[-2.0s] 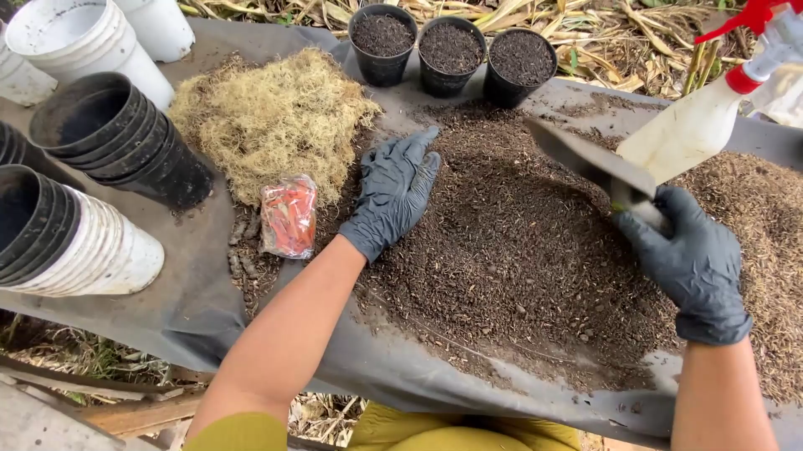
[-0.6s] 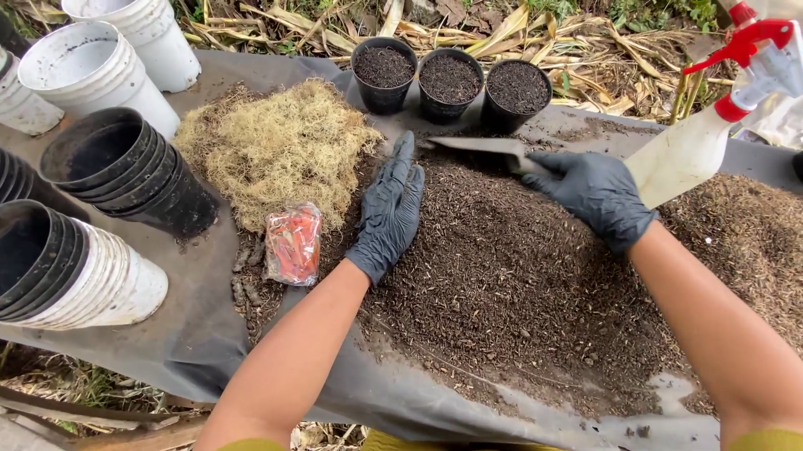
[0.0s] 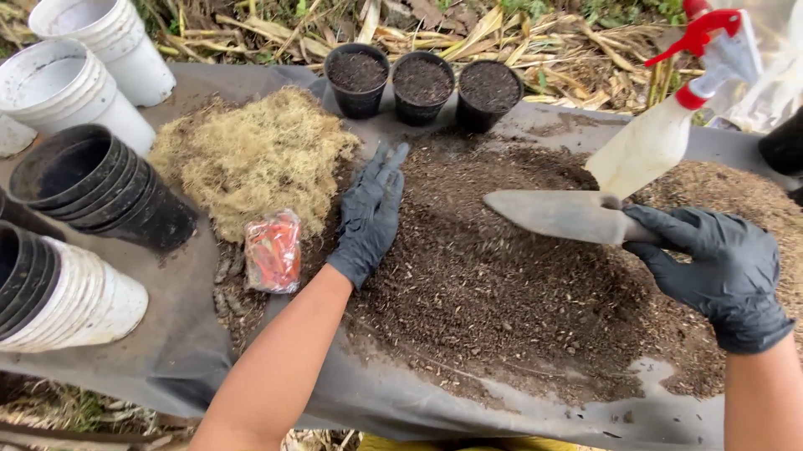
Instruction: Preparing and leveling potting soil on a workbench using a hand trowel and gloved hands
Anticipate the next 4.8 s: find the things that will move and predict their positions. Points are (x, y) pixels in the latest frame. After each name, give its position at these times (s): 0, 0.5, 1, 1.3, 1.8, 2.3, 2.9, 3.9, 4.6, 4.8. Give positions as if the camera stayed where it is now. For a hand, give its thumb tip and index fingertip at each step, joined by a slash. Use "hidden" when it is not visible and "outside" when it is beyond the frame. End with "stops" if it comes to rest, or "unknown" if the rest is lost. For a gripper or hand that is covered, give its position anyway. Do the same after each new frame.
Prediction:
metal hand trowel with green-tipped handle: (590, 219) (593, 172) (644, 219) (632, 212) (604, 245) stops
white spray bottle with red trigger: (656, 133) (656, 133) (656, 133) (656, 133) (656, 133) (632, 134) (654, 112) stops
left hand: (399, 172)/(407, 146) (404, 172)/(410, 154) (406, 175)/(413, 160) (409, 178)/(396, 150) (414, 179)/(400, 151) (415, 189)/(421, 170) (425, 181)/(423, 168) (423, 181)/(421, 168) stops
right hand: (639, 234)/(633, 204) (607, 200)/(606, 180) (667, 255)/(690, 233) (644, 243)/(655, 228) (635, 183)/(686, 153) (582, 178)/(623, 151) (616, 146)/(658, 120) (572, 194)/(543, 179) (512, 181)/(494, 148) (478, 161)/(444, 167)

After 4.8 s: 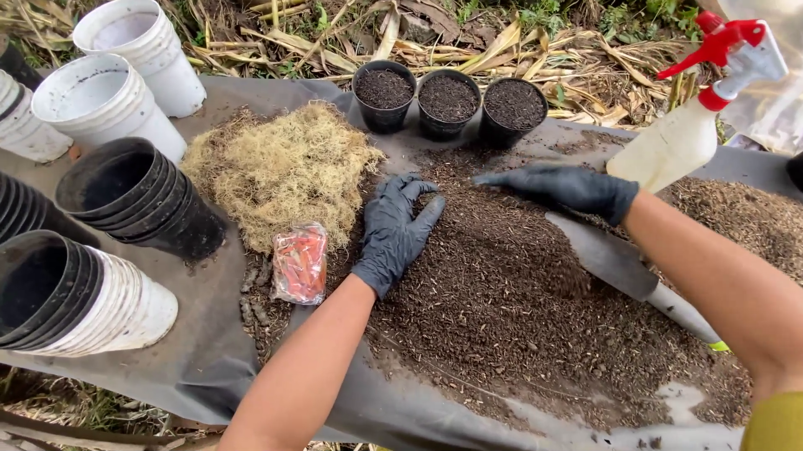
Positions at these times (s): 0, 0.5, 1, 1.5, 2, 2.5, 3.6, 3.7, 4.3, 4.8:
metal hand trowel with green-tipped handle: (627, 272) (627, 272) (627, 272) (627, 272) (631, 271) (634, 270) (665, 250) (642, 248) (667, 310) (595, 290)
left hand: (444, 198)/(438, 186) (443, 200)/(437, 183) (407, 183)/(403, 157) (429, 191)/(429, 163) (491, 245)/(497, 214) (463, 227)/(473, 198) (464, 222)/(474, 200) (469, 224)/(476, 200) (470, 227)/(460, 181) (470, 226)/(457, 172)
right hand: (501, 180)/(465, 183) (485, 178)/(458, 173) (458, 175)/(435, 165) (446, 214)/(422, 191) (570, 291)/(534, 262) (641, 303)/(653, 261) (700, 274)/(705, 250) (668, 283)/(682, 235) (695, 336)/(688, 315) (617, 305)/(625, 286)

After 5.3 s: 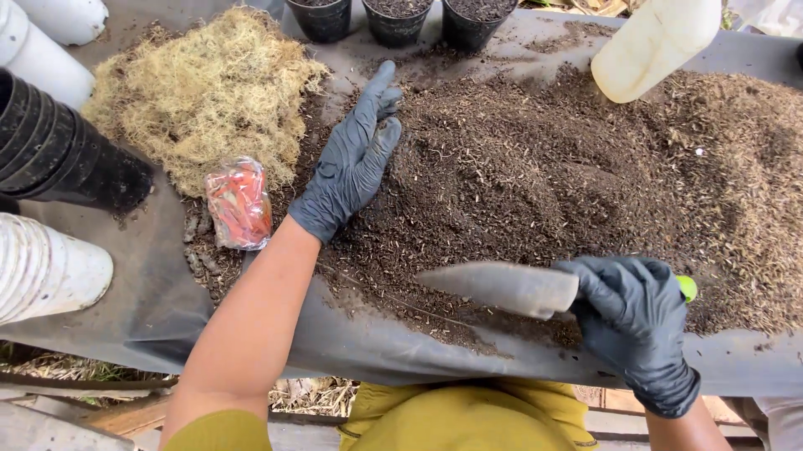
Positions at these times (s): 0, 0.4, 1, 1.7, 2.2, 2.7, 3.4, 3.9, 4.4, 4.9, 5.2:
metal hand trowel with green-tipped handle: (536, 289) (474, 281) (595, 244) (656, 158) (782, 198) (695, 171) (635, 88) (626, 122) (609, 116) (606, 124) (580, 133)
left hand: (396, 124)/(389, 66) (392, 108)/(412, 83) (380, 111)/(417, 99) (387, 110)/(420, 104) (402, 111)/(425, 101) (403, 114)/(424, 101) (413, 104)/(418, 96) (397, 112)/(420, 103) (420, 134)/(431, 100) (465, 191)/(436, 108) (449, 148)/(438, 115)
right hand: (568, 294)/(559, 262) (531, 284)/(494, 254) (616, 266)/(630, 247) (662, 196)/(679, 176) (729, 267)/(784, 242) (688, 211)/(695, 188) (636, 145)/(658, 111) (638, 165)/(636, 140) (636, 171)/(645, 127) (641, 173)/(618, 146) (606, 175)/(615, 145)

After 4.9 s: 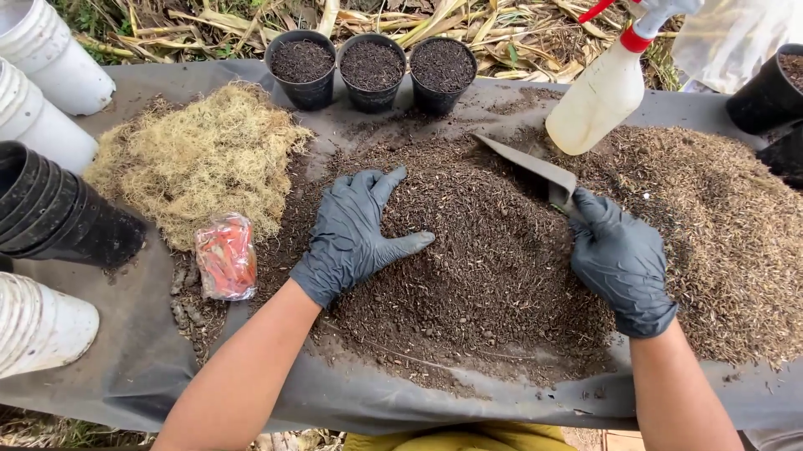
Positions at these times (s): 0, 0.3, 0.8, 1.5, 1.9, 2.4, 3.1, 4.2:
metal hand trowel with green-tipped handle: (552, 177) (529, 186) (550, 179) (578, 180) (578, 174) (563, 177) (495, 133) (597, 178)
left hand: (430, 239)/(402, 168) (410, 204)/(400, 175) (444, 272)/(438, 181) (398, 199)/(392, 160) (392, 190)/(386, 155) (389, 192)/(380, 158) (386, 184)/(384, 154) (428, 244)/(426, 184)
right hand: (588, 218)/(565, 195) (555, 221)/(559, 195) (573, 210)/(577, 184) (612, 199)/(608, 205) (600, 199)/(601, 189) (573, 206)/(588, 187) (511, 167)/(503, 147) (616, 199)/(618, 179)

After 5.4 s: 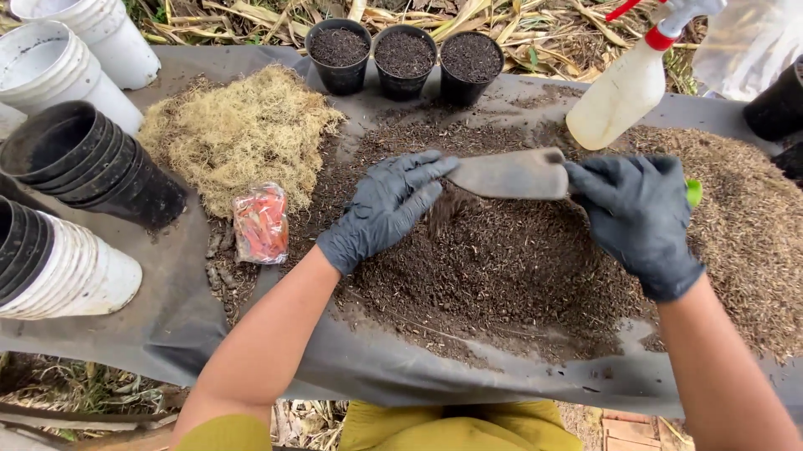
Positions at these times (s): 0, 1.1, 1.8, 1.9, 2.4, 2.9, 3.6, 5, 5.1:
metal hand trowel with green-tipped handle: (542, 175) (597, 219) (587, 229) (572, 227) (643, 176) (616, 184) (522, 224) (446, 122) (449, 123)
left hand: (440, 183)/(456, 158) (436, 204)/(439, 190) (416, 208)/(444, 172) (415, 211)/(425, 206) (413, 207)/(415, 210) (419, 188)/(430, 161) (402, 152)/(413, 143) (375, 135)/(380, 116) (378, 133)/(384, 117)
right hand: (575, 186)/(561, 175) (626, 245)/(626, 232) (613, 251)/(615, 228) (597, 241)/(596, 228) (660, 211)/(666, 199) (623, 216)/(632, 226) (564, 244)/(549, 220) (466, 135)/(468, 125) (470, 135)/(472, 125)

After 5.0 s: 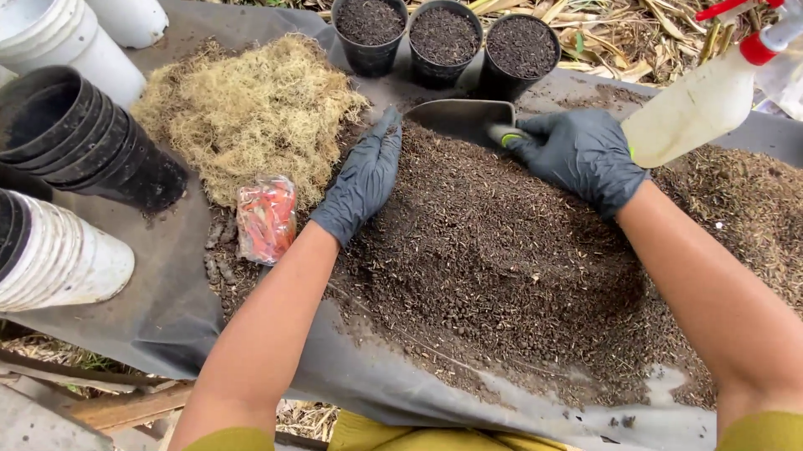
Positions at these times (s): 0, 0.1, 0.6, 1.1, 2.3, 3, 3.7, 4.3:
metal hand trowel with green-tipped handle: (487, 123) (490, 125) (648, 144) (639, 177) (606, 157) (602, 197) stops
left hand: (406, 135)/(412, 110) (409, 134)/(417, 112) (445, 158)/(457, 113) (431, 163)/(433, 153) (433, 153)/(448, 128) (452, 182)/(451, 155) (446, 180)/(451, 155) (442, 179)/(448, 155)
right hand: (509, 142)/(511, 129) (514, 142)/(516, 130) (673, 172)/(689, 178) (650, 205)/(649, 226) (621, 174)/(628, 172) (608, 217)/(614, 210) (612, 219)/(613, 207) (612, 222)/(615, 201)

